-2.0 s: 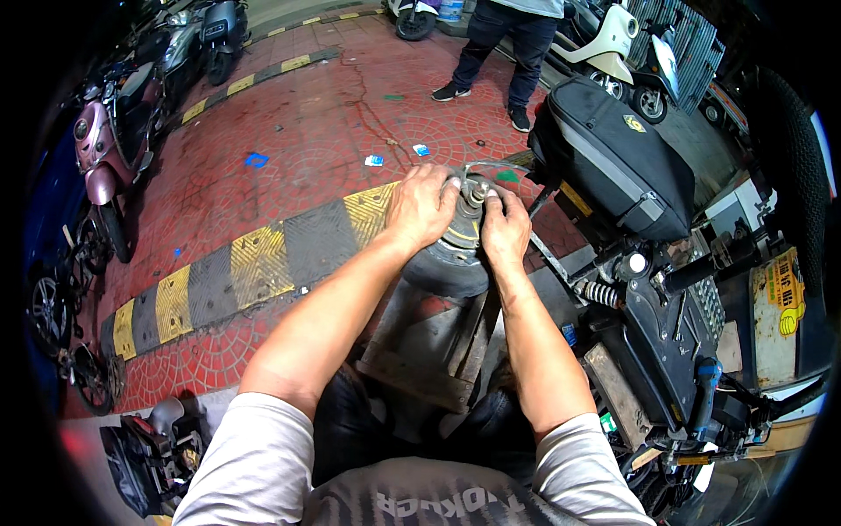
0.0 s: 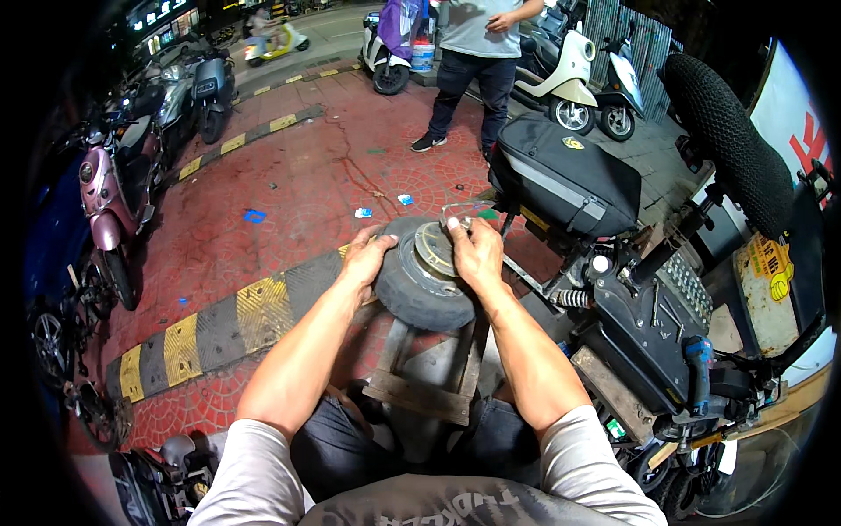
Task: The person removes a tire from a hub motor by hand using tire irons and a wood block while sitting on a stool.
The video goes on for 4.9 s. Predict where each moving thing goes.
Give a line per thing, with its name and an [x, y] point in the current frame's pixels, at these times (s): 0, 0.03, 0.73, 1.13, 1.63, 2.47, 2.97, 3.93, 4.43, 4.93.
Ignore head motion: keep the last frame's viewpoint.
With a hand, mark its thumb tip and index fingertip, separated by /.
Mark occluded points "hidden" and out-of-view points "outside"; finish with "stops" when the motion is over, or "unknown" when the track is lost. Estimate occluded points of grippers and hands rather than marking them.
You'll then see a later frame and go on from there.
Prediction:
hub motor wheel with black tire: [427, 272] [424, 273] [478, 322] [471, 313] [474, 308] [473, 299] [490, 293] [471, 297] stops
left hand: [394, 236]/[382, 224] [387, 236]/[378, 223] [451, 343]/[457, 302] [447, 303]/[457, 272] [461, 273]/[456, 251] [467, 254]/[464, 235] [452, 244]/[452, 235] [174, 388]/[179, 384] [586, 363]/[565, 370] outside
right hand: [452, 223]/[462, 233] [453, 222]/[461, 236] [473, 261]/[464, 286] [475, 260]/[463, 275] [482, 273]/[472, 276] [487, 263]/[480, 272] [511, 280]/[509, 295] unknown

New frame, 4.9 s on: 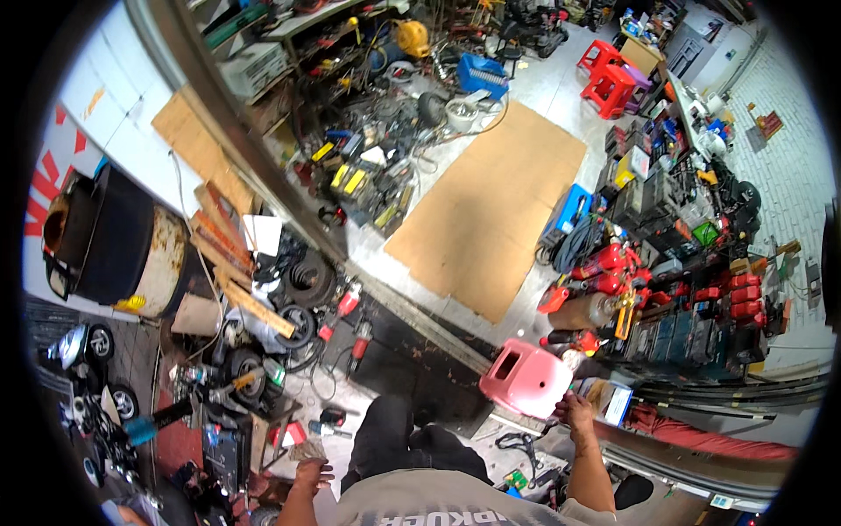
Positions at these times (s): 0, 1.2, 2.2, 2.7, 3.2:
left hand: [321, 460]/[325, 461] [441, 168]/[440, 177] outside outside unknown
right hand: [567, 393]/[562, 400] [635, 208]/[632, 219] [585, 60]/[588, 68] [491, 39]/[493, 44] [462, 55]/[461, 59]

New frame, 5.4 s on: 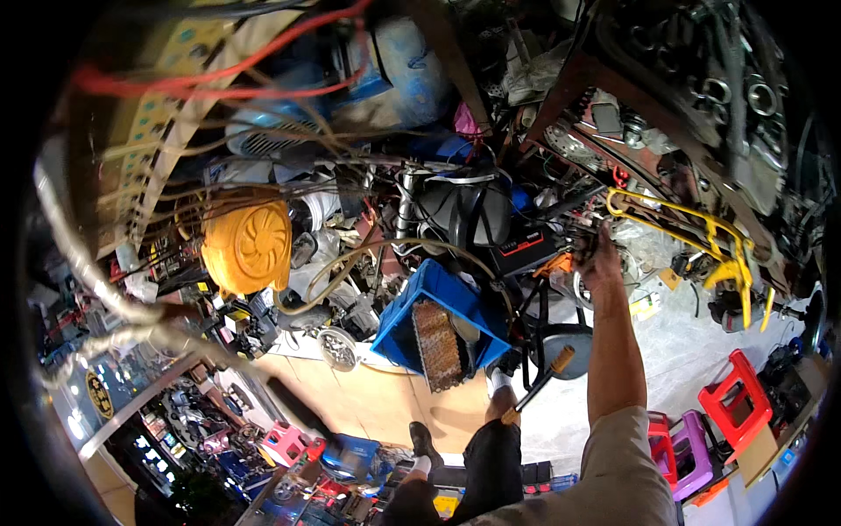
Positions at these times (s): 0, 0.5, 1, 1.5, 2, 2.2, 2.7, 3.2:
metal gear puller: [587, 247] [451, 504] [258, 503] [258, 492] [235, 480] [228, 475] [209, 462] [201, 451]
right hand: [607, 220]/[588, 229] [477, 503]/[440, 499] [247, 511]/[248, 503] [237, 489]/[242, 484] [226, 477]/[228, 473] [220, 472]/[221, 469] [202, 458]/[203, 455] [196, 448]/[198, 447]

